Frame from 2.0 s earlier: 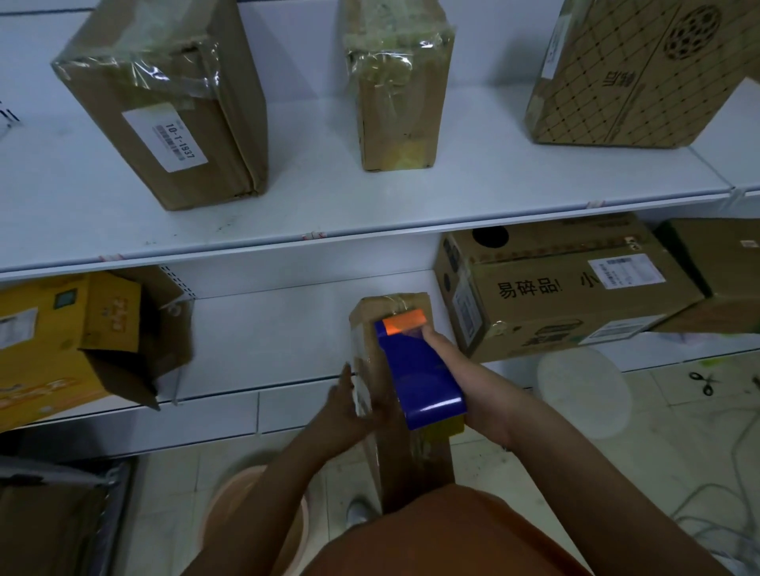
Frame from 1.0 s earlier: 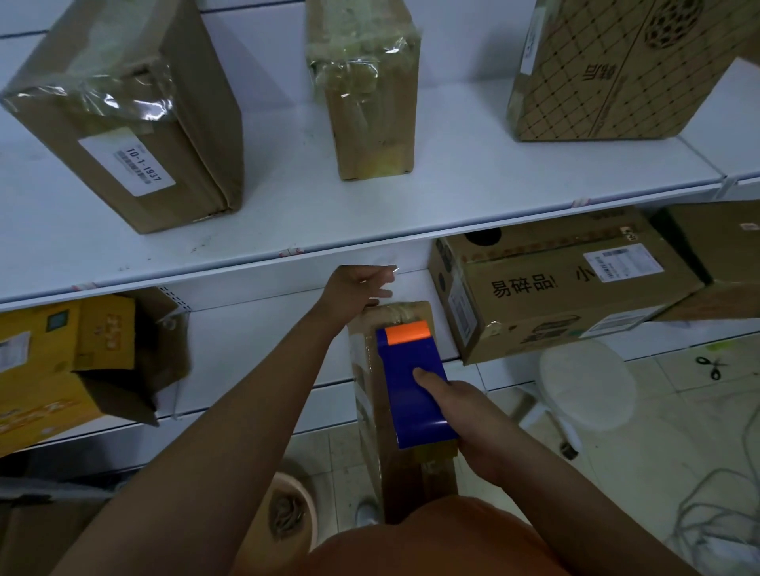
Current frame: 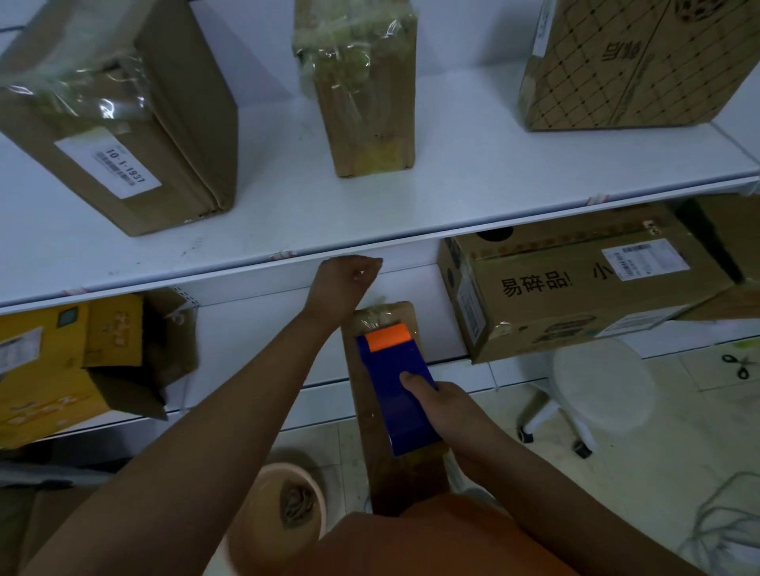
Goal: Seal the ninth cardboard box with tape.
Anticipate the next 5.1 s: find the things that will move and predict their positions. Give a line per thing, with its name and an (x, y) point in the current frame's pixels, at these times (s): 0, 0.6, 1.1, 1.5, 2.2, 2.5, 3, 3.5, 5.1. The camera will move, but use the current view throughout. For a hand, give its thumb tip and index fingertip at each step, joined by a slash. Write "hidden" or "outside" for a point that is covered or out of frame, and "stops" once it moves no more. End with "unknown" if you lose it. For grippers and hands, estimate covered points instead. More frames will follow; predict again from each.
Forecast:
blue and orange tape dispenser: (399, 388) (366, 390) (331, 363) (402, 367) (440, 380) (435, 374) (489, 379) (487, 352) (480, 364)
narrow taped brown cardboard box: (389, 422) (365, 430) (365, 418) (398, 389) (397, 389) (392, 384) (339, 339) (334, 326) hidden
left hand: (377, 268)/(377, 264) (345, 313)/(349, 311) (301, 321)/(308, 324) (336, 292)/(336, 308) (359, 374)/(381, 308) (348, 374)/(388, 308) (294, 347)/(327, 273) (366, 370)/(398, 289) unknown
right hand: (404, 370)/(398, 398) (357, 367)/(361, 385) (311, 348)/(338, 367) (385, 350)/(408, 370) (423, 359)/(448, 376) (418, 352)/(447, 373) (463, 366)/(507, 376) (465, 335)/(497, 353) (483, 352)/(506, 388)

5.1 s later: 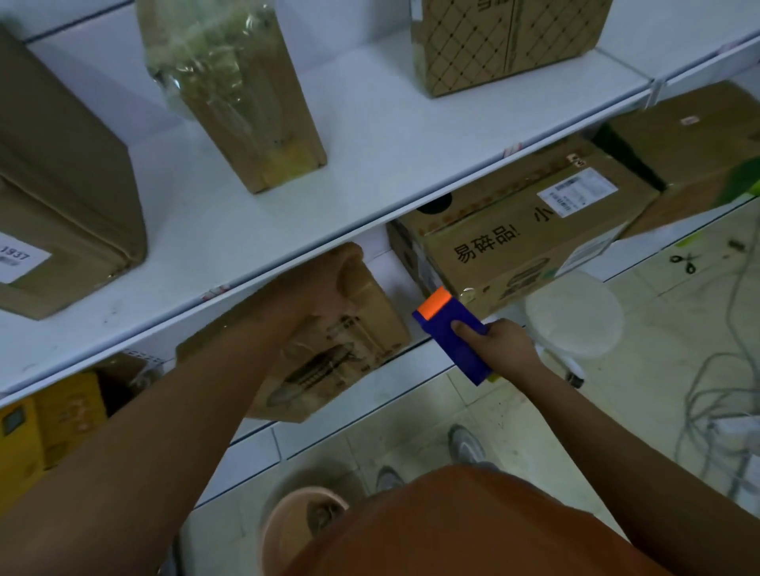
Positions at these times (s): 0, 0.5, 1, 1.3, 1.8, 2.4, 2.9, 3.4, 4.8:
blue and orange tape dispenser: (455, 336) (457, 343) (460, 331) (491, 326) (497, 350) (482, 397) (397, 382) (265, 431) (308, 421)
narrow taped brown cardboard box: hidden (324, 333) (271, 343) stops
right hand: (454, 324)/(485, 352) (463, 345)/(479, 370) (452, 363)/(484, 338) (482, 357)/(520, 338) (483, 388)/(521, 368) (488, 413)/(527, 426) (390, 379)/(432, 398) (248, 427)/(307, 421) (294, 420)/(341, 420)

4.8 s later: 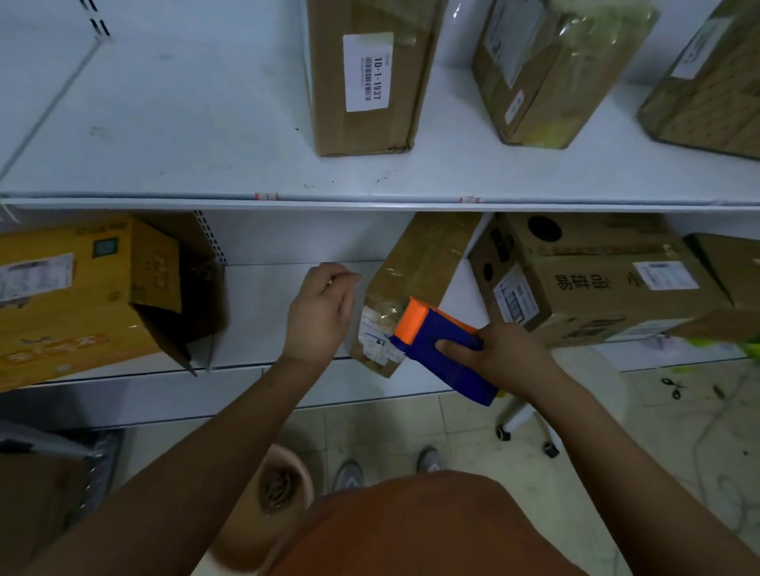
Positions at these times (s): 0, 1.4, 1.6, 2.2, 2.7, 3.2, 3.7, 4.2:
blue and orange tape dispenser: (446, 349) (478, 347) (500, 351) (503, 384) (496, 367) (510, 384) (540, 359) (566, 367)
narrow taped brown cardboard box: (412, 285) (429, 281) (424, 284) (421, 284) (445, 280) (424, 279) (458, 287) (426, 316)
left hand: (348, 285)/(354, 272) (403, 265)/(398, 239) (398, 264)/(394, 237) (397, 264)/(393, 236) (477, 301)/(436, 252) (443, 324)/(417, 239) (434, 374)/(420, 288) (394, 371)/(402, 292)
right hand: (436, 342)/(479, 359) (471, 341)/(506, 355) (496, 346)/(535, 360) (497, 370)/(519, 384) (492, 354)/(523, 381) (507, 373)/(535, 405) (543, 348)/(567, 389) (575, 353)/(568, 383)

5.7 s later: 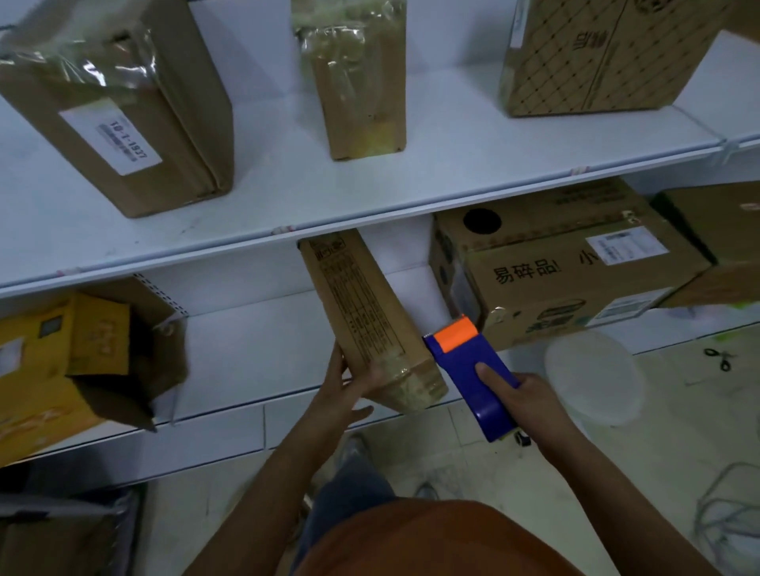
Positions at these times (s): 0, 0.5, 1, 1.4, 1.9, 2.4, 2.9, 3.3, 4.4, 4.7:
blue and orange tape dispenser: (474, 376) (493, 384) (467, 388) (468, 405) (440, 394) (489, 364) (490, 318) (487, 318) (501, 319) (499, 321)
narrow taped brown cardboard box: (372, 321) (397, 299) stops
left hand: (383, 366)/(354, 334) (391, 300)/(354, 283) (418, 361)/(451, 344) (420, 367)/(434, 366) (388, 348)/(398, 345) (321, 322)/(328, 312) (329, 339)/(326, 329) (349, 332)/(355, 328) (382, 324)/(370, 331) (379, 337)/(342, 305)
right hand: (477, 366)/(490, 400) (488, 404)/(526, 424) (461, 425)/(503, 421) (462, 434)/(495, 434) (452, 416)/(467, 401) (487, 369)/(516, 361) (477, 318)/(516, 310) (476, 315)/(506, 317) (489, 317)/(512, 319) (488, 319)/(511, 322)

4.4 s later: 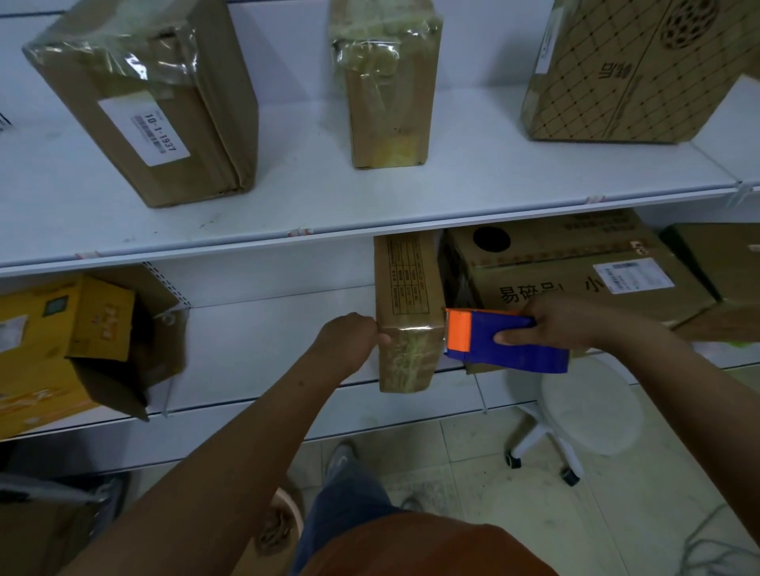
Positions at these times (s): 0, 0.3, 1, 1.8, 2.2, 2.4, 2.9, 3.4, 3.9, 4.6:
blue and orange tape dispenser: (505, 338) (503, 340) (498, 348) (559, 360) (500, 347) (476, 355) (508, 344) (549, 370) (481, 408) (293, 501)
left hand: (386, 333)/(373, 339) (382, 346)/(347, 311) (428, 319)/(419, 286) (428, 331)/(422, 282) (435, 326)/(426, 282) (431, 323)/(422, 281) (456, 321)/(428, 267) (457, 279)/(438, 265) (443, 355)/(455, 349) (175, 437)/(179, 433)
right hand: (494, 335)/(516, 340) (493, 338)/(515, 342) (487, 354)/(501, 346) (545, 370)/(568, 358) (486, 347)/(525, 349) (461, 353)/(494, 353) (500, 343)/(541, 376) (544, 382)/(562, 400) (481, 435)/(499, 437) (280, 517)/(323, 509)

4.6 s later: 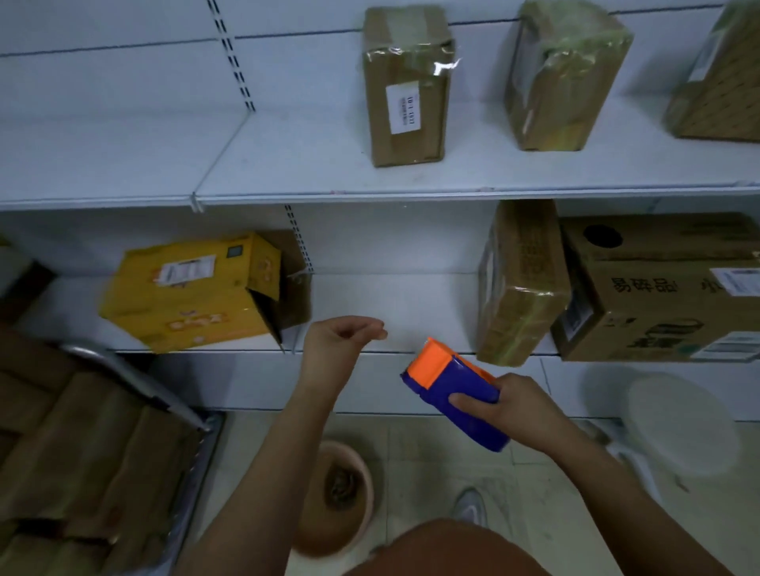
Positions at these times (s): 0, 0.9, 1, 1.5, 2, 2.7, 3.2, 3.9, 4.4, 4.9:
blue and orange tape dispenser: (455, 391) (361, 419) (356, 413) (368, 416) (407, 401) (593, 344) (630, 347) (664, 342) (582, 312) (609, 326)
narrow taped brown cardboard box: (521, 281) (521, 281) (521, 281) (521, 281) (521, 281) (521, 281) (520, 277) (466, 325) (450, 317) (472, 315)
left hand: (379, 326)/(381, 324) (333, 439)/(338, 391) (346, 458)/(340, 392) (358, 463)/(352, 395) (330, 450)/(335, 399) (495, 301)/(482, 274) (579, 296)/(512, 245) (408, 299)/(422, 323) (381, 297)/(398, 332) (516, 335)/(503, 279)
right hand: (450, 396)/(474, 405) (367, 377)/(370, 430) (354, 380)/(370, 429) (377, 387)/(386, 431) (415, 377)/(426, 419) (613, 327)/(598, 376) (649, 333)/(641, 375) (685, 330)/(667, 373) (600, 292)/(582, 323) (626, 306)/(607, 336)

